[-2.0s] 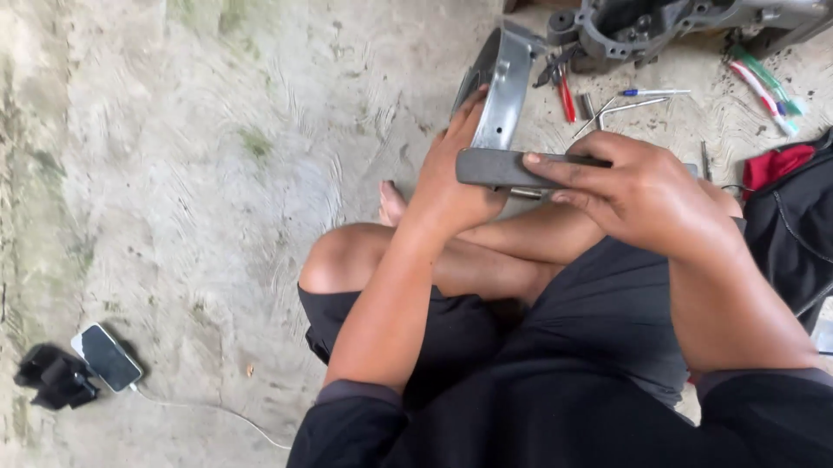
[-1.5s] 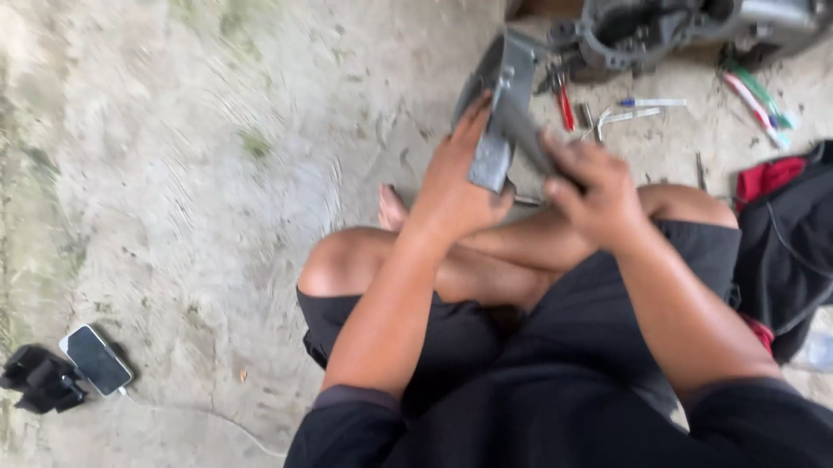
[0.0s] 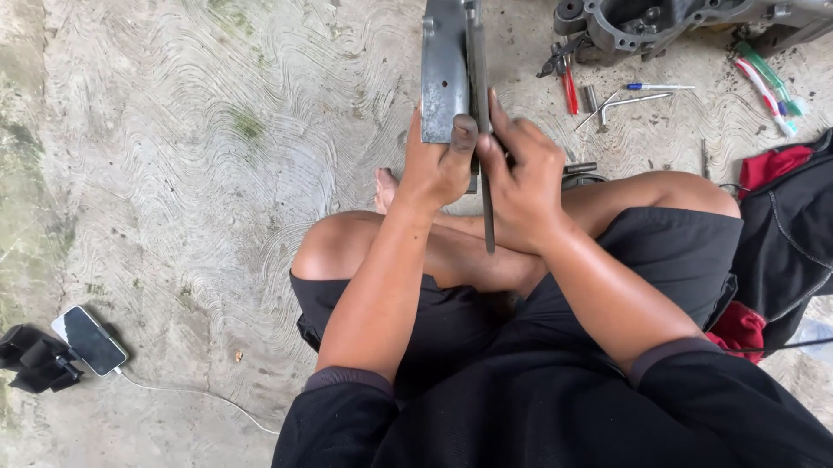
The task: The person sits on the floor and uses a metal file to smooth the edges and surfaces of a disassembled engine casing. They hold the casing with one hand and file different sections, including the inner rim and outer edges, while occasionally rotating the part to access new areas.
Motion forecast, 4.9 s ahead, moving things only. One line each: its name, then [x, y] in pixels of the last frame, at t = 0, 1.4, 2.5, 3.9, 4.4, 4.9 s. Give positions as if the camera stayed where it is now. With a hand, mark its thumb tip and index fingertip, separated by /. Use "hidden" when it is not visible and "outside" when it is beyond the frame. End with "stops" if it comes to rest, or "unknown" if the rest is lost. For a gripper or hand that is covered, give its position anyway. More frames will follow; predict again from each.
gray metal engine casing cover: [446, 75] [448, 82] [446, 79] [461, 80] [487, 103] [505, 110]
long flat gray file-like brush: [482, 127] [486, 100] [486, 151] [508, 158] [573, 121] [596, 117]
left hand: [467, 125]/[472, 109] [486, 127]/[476, 92] [485, 138]/[479, 112] [529, 167]/[494, 103] [542, 211]/[509, 106] [513, 195]/[521, 124]
right hand: [481, 140]/[484, 98] [479, 73]/[482, 33] [478, 119]/[480, 71] [493, 140]/[498, 100] [543, 125]/[521, 89] [566, 124]/[532, 96]

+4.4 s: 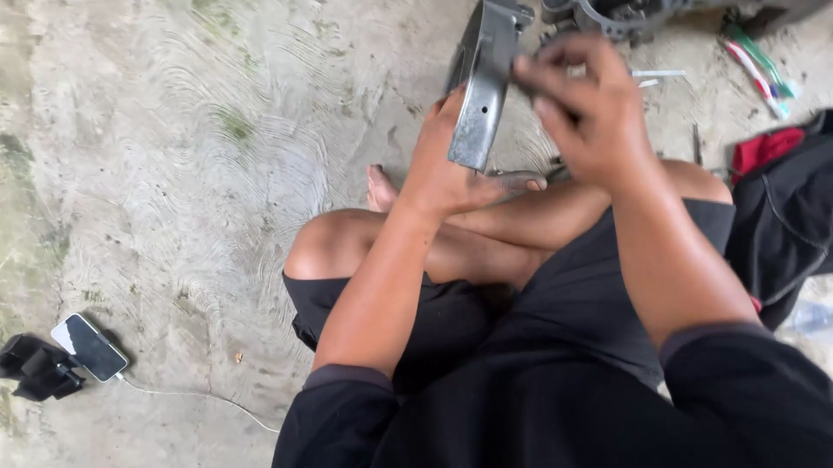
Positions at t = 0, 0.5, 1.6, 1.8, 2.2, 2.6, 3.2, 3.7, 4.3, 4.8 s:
gray metal engine casing cover: [483, 85] [502, 91] [493, 75] [496, 74] [498, 97] [498, 91] [497, 84] [484, 65] [469, 78] [442, 56]
long flat gray file-like brush: [573, 101] [597, 96] [579, 129] [586, 95] [588, 83] [596, 69] [574, 80] [501, 154] [499, 172] [477, 147]
left hand: [542, 196]/[506, 87] [513, 180]/[520, 106] [498, 161]/[492, 74] [486, 162]/[500, 72] [504, 177]/[518, 91] [504, 172]/[513, 85] [521, 171]/[515, 85] [534, 150]/[500, 61] [528, 144]/[494, 105] [456, 94]/[468, 82]
right hand: [542, 106]/[518, 69] [566, 104]/[530, 76] [560, 125]/[554, 98] [577, 97]/[579, 55] [559, 71]/[556, 34] [554, 68]/[542, 29] [555, 73]/[553, 36] [508, 140]/[522, 115] [497, 173]/[507, 125] [479, 177]/[482, 113]

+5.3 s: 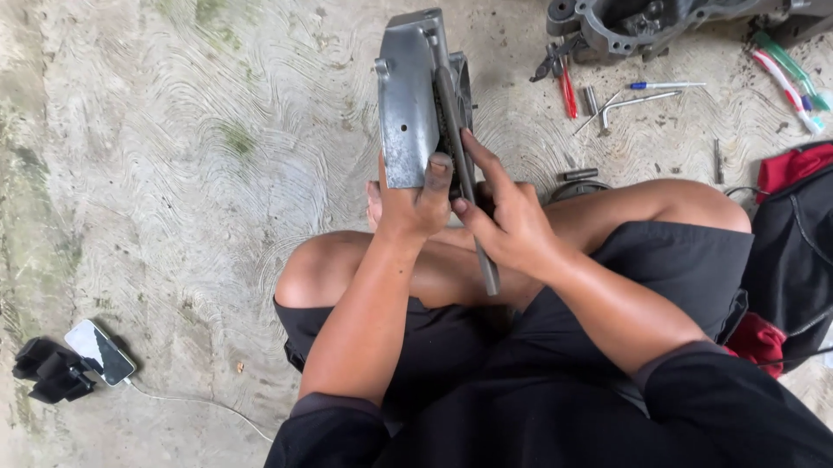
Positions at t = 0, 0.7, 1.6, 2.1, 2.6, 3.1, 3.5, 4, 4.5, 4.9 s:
gray metal engine casing cover: [419, 104] [419, 82] [440, 102] [438, 102] [433, 86] [434, 96] [430, 87] [426, 87] [444, 96] [438, 98]
long flat gray file-like brush: [467, 182] [456, 217] [478, 168] [478, 178] [473, 172] [476, 163] [472, 177] [471, 199] [477, 181] [475, 184]
left hand: [445, 162]/[429, 101] [434, 144]/[436, 169] [487, 185]/[446, 96] [484, 186]/[453, 108] [456, 173]/[446, 118] [467, 171]/[463, 150] [463, 174]/[451, 109] [454, 156]/[457, 103] [474, 184]/[447, 99] [485, 167]/[462, 122]
right hand: [460, 204]/[465, 134] [444, 249]/[460, 168] [477, 192]/[483, 110] [472, 217]/[476, 142] [466, 219]/[466, 141] [474, 202]/[472, 125] [470, 226]/[466, 150] [468, 228]/[469, 152] [462, 215]/[485, 131] [461, 219]/[478, 130]

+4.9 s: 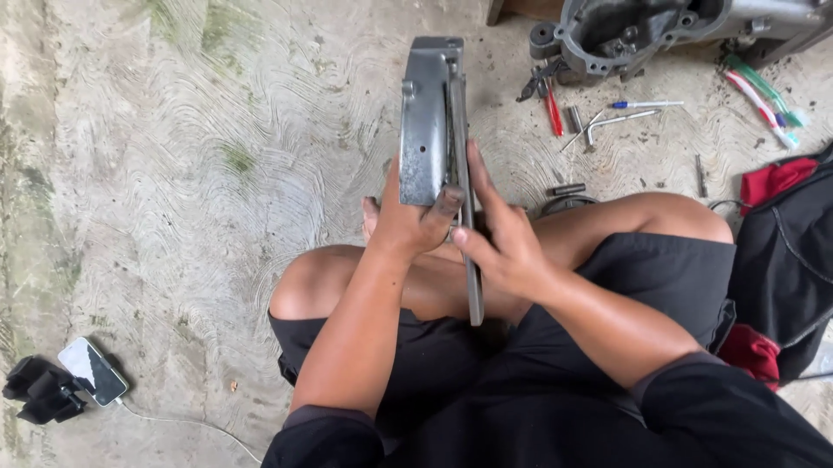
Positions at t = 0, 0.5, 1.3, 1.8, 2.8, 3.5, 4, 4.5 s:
left hand: [473, 185]/[453, 144] [460, 182]/[452, 149] [453, 187]/[445, 180] [460, 195]/[444, 146] [453, 183]/[432, 139] [444, 181]/[438, 138] [436, 177]/[444, 175] [444, 184]/[425, 127]
right hand: [453, 236]/[468, 151] [460, 236]/[471, 157] [455, 238]/[463, 154] [467, 245]/[476, 157] [460, 234]/[469, 149] [463, 241]/[465, 154] [443, 248]/[448, 158] [446, 235]/[457, 147]

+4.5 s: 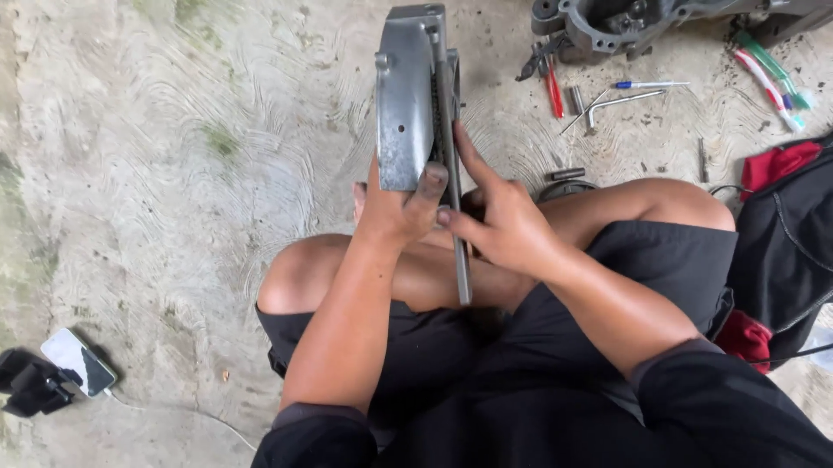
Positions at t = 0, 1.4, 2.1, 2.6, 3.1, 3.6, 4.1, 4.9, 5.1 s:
long flat gray file-like brush: [454, 183] [450, 198] [443, 198] [453, 165] [453, 159] [454, 160] [457, 157] [454, 164] [455, 175]
left hand: [440, 170]/[420, 108] [437, 160]/[420, 104] [425, 154]/[431, 185] [435, 167]/[427, 105] [439, 159]/[436, 108] [448, 160]/[428, 101] [444, 168]/[441, 136] [440, 163]/[447, 173] [456, 169]/[441, 182]
right hand: [441, 222]/[454, 129] [429, 250]/[444, 145] [431, 256]/[446, 162] [443, 217]/[456, 122] [455, 215]/[459, 130] [453, 215]/[455, 118] [454, 212]/[464, 120] [449, 223]/[458, 125] [448, 236]/[452, 139]

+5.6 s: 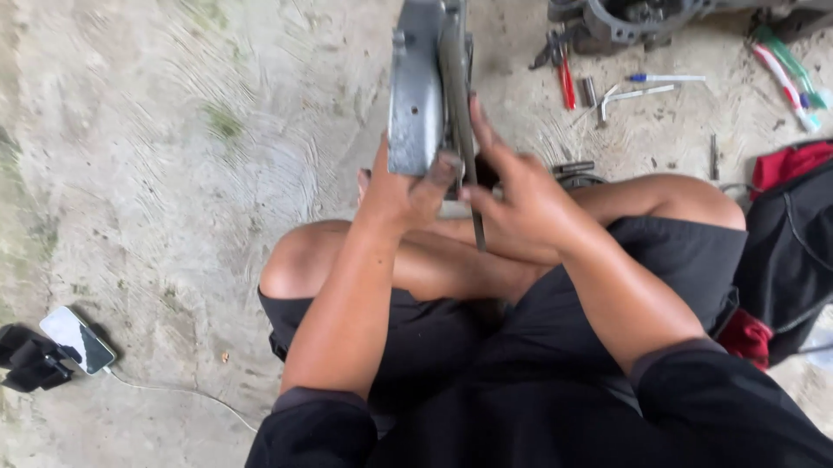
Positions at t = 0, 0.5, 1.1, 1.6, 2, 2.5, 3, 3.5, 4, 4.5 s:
gray metal engine casing cover: [424, 85] [424, 84] [426, 85] [426, 84] [427, 82] [421, 85] [430, 88] [444, 83] stops
long flat gray file-like brush: [465, 137] [469, 138] [466, 147] [472, 132] [474, 129] [466, 141] [484, 148] [494, 113] [508, 152] [513, 145]
left hand: [474, 153]/[457, 107] [463, 161]/[446, 96] [472, 153]/[456, 110] [474, 155]/[466, 134] [463, 155]/[449, 108] [472, 165]/[453, 140] [499, 187]/[465, 114] [498, 193]/[466, 97] [522, 185]/[479, 139] [515, 189]/[471, 123]
right hand: [461, 200]/[466, 98] [462, 197]/[473, 102] [455, 212]/[469, 113] [465, 189]/[477, 97] [461, 184]/[479, 89] [451, 196]/[464, 97] [487, 189]/[477, 122] [489, 171]/[501, 124] [484, 179]/[494, 130] [483, 167]/[490, 114]

